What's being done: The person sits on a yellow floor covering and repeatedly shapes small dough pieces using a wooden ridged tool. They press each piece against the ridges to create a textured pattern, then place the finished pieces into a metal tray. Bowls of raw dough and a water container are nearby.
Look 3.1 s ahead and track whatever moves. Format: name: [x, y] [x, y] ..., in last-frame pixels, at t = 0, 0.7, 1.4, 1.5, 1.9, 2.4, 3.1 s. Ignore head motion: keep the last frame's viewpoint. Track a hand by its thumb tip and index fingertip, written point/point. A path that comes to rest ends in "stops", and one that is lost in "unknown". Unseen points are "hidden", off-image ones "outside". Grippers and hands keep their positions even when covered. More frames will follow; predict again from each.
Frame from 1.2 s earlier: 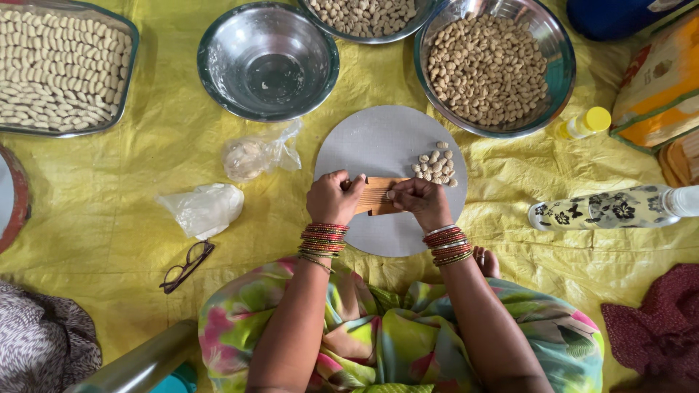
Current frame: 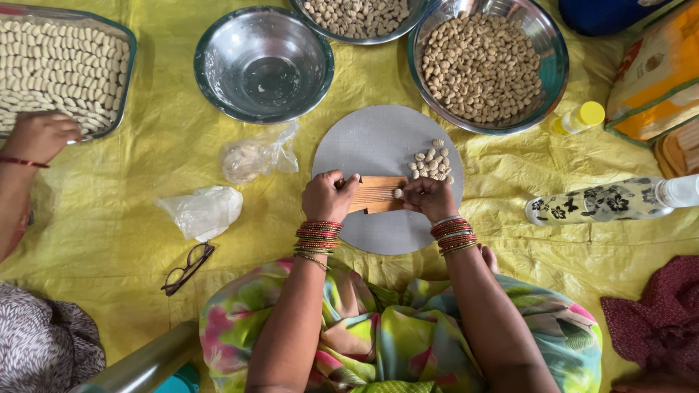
lump of pale dough: [340, 183] hidden hidden hidden hidden [375, 194] [375, 197]
left hand: [358, 175]/[341, 196] [345, 171]/[331, 193] [328, 176]/[319, 185] [326, 176]/[317, 183] [354, 170]/[355, 177] [370, 195]/[378, 176] [379, 199]/[381, 202]
right hand: [407, 194]/[406, 190] [416, 187]/[409, 183] [421, 183]/[418, 176] [436, 180]/[430, 171] [418, 181]/[413, 172] [384, 203]/[378, 184] [386, 201]/[383, 193]

